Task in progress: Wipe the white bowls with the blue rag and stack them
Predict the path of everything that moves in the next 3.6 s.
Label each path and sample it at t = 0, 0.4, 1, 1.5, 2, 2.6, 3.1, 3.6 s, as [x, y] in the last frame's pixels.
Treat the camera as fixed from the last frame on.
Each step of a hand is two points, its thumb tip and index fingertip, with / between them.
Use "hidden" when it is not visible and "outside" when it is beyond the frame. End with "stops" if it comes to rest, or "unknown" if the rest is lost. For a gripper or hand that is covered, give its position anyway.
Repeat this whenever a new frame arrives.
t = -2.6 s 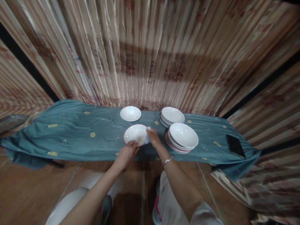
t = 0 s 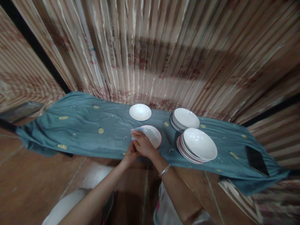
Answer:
light blue rag: [135, 133] [134, 143] [150, 152] [161, 142] [160, 135] [151, 128] [143, 125] [135, 139]
right hand: [135, 140]/[129, 135] [139, 149]/[130, 146] [153, 154]/[147, 156] [164, 147]/[158, 144] [161, 138]/[157, 133] [153, 132]/[150, 127] [141, 134]/[137, 128] [138, 144]/[131, 140]

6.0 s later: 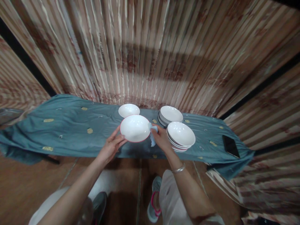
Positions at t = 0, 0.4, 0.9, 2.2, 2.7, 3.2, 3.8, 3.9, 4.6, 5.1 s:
white bowl with red rim: [135, 128] [173, 120] [183, 130] [183, 133] stops
white bowl with red flower pattern: [129, 111] [129, 111] [129, 111] [129, 111] [129, 111] [128, 117] [125, 128] [125, 128] [129, 125] [132, 126]
light blue rag: [153, 135] [195, 123] [201, 135] [149, 134] [131, 128] [132, 136] [134, 147] [137, 143] [130, 128] [128, 131]
left hand: [125, 136]/[122, 125] [166, 129]/[158, 113] [180, 140]/[174, 124] unknown
right hand: [152, 129]/[149, 125] [192, 124]/[190, 118] [198, 133]/[196, 129] [150, 136]/[145, 128] [134, 119]/[132, 125] unknown

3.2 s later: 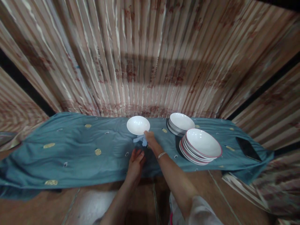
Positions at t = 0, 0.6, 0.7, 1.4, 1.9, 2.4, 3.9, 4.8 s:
white bowl with red flower pattern: [139, 131] [140, 144] [140, 144] [144, 140] [147, 141] [150, 144] stops
light blue rag: [146, 151] [152, 165] [155, 160] [143, 143] [142, 147] [150, 131] [150, 138] [146, 148]
left hand: [142, 152]/[136, 147] [133, 153]/[132, 149] [134, 153]/[132, 148] [140, 148]/[134, 143] [140, 147]/[134, 140] [146, 150]/[140, 141] stops

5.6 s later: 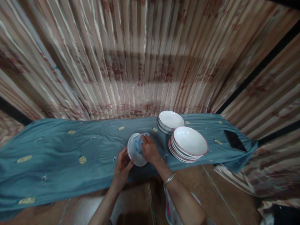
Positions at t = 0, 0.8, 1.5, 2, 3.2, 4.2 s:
light blue rag: [139, 143] [145, 166] [133, 158] [133, 157] hidden [131, 148]
left hand: [134, 159]/[128, 149] [132, 155]/[128, 145] [127, 153]/[127, 147] [125, 154]/[126, 148] [132, 155]/[127, 147] [131, 156]/[128, 148]
right hand: [144, 144]/[141, 136] [146, 157]/[145, 159] [131, 150]/[128, 150] [128, 145]/[129, 149] unknown

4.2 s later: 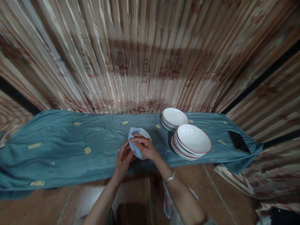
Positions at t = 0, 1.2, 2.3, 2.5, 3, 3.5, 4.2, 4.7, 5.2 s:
light blue rag: [135, 142] [149, 137] [139, 133] [142, 130] [151, 138] [153, 148] [135, 150] [132, 141] [143, 132]
left hand: [135, 149]/[131, 141] [134, 150]/[131, 141] [136, 149]/[131, 140] [136, 150]/[132, 141] [136, 150]/[131, 141] [136, 149]/[131, 140] [132, 148]/[132, 142] [136, 152]/[130, 144] [140, 153]/[133, 141]
right hand: [134, 142]/[129, 141] [143, 146]/[139, 145] [135, 144]/[133, 132] [139, 141]/[136, 130] [152, 144]/[147, 137] [149, 157]/[144, 157] [137, 147]/[132, 140] [136, 141]/[130, 134] [139, 139]/[138, 127]

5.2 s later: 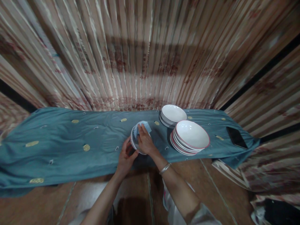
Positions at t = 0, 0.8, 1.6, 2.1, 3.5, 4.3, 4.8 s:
white bowl with red flower pattern: [141, 139] [141, 139] [140, 139] [141, 139] [135, 141] [130, 142] [127, 142]
light blue rag: [142, 129] [141, 147] [144, 135] [142, 151] [149, 145] [147, 148] [150, 134]
left hand: [139, 150]/[132, 138] [139, 149]/[132, 137] [138, 150]/[132, 137] [138, 149]/[131, 137] [119, 143]/[120, 138] [116, 145]/[118, 138] [116, 143]/[114, 140]
right hand: [138, 136]/[137, 124] [142, 148]/[136, 148] [140, 143]/[137, 137] [142, 148]/[139, 153] [145, 134]/[143, 134] [143, 135]/[142, 139] [150, 130]/[151, 136]

